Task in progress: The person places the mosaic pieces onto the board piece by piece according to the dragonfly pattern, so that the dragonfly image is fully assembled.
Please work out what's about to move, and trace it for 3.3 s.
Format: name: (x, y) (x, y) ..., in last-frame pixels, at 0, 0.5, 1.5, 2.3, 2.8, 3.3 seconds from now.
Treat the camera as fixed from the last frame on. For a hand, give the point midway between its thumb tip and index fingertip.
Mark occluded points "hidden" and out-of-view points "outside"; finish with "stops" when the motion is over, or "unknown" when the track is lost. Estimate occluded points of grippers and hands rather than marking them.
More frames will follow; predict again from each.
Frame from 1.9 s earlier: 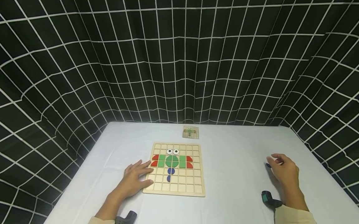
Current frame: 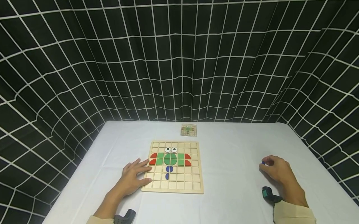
blue semicircle mosaic piece: (264, 162) (260, 156) (212, 155) (181, 166) (174, 171) (172, 176)
right hand: (266, 164) (262, 157) (215, 157) (183, 168) (176, 172) (174, 177)

